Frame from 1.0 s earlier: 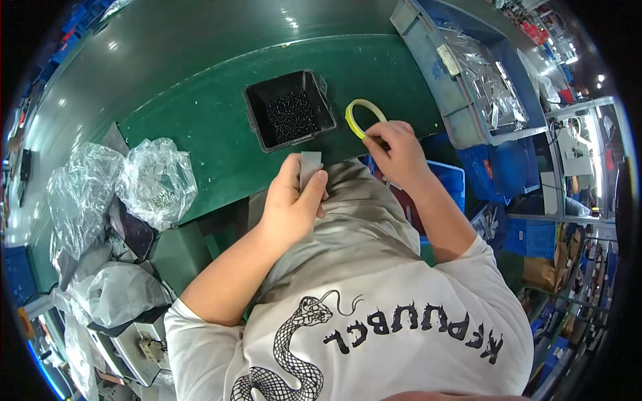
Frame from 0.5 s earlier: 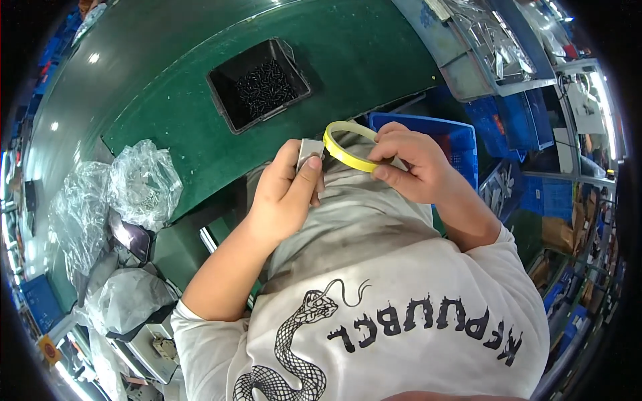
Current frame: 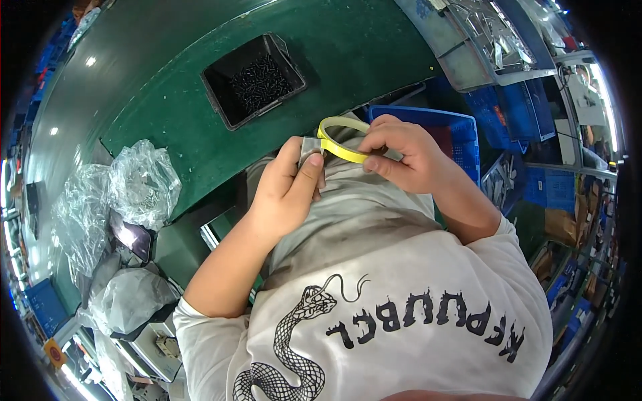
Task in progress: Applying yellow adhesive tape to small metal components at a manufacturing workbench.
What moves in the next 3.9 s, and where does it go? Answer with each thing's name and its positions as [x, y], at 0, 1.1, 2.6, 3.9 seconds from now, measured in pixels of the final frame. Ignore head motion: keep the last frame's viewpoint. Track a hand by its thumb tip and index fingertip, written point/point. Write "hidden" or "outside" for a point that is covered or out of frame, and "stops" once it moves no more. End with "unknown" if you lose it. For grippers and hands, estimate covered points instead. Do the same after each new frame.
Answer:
yellow tape roll: [347, 139] [347, 140] [339, 136] [341, 124]
flat silver metal strip: [310, 156] [297, 167] [298, 152] [297, 181]
left hand: [317, 155]/[320, 158] [313, 149]/[312, 141] [308, 152]/[303, 145] [296, 141]/[306, 146]
right hand: [365, 163]/[364, 154] [353, 160]/[345, 135] [349, 161]/[339, 141] [347, 162]/[328, 147]

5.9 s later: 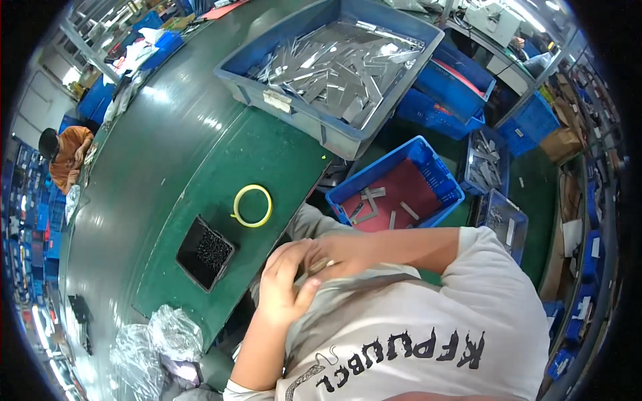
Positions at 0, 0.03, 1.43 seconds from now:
flat silver metal strip: [317, 266] [321, 259] [264, 255]
left hand: [319, 274]/[307, 243] [316, 276]/[302, 244] [270, 288]/[255, 266]
right hand: [317, 282]/[304, 274] [327, 272]/[314, 263] [299, 268]/[296, 260]

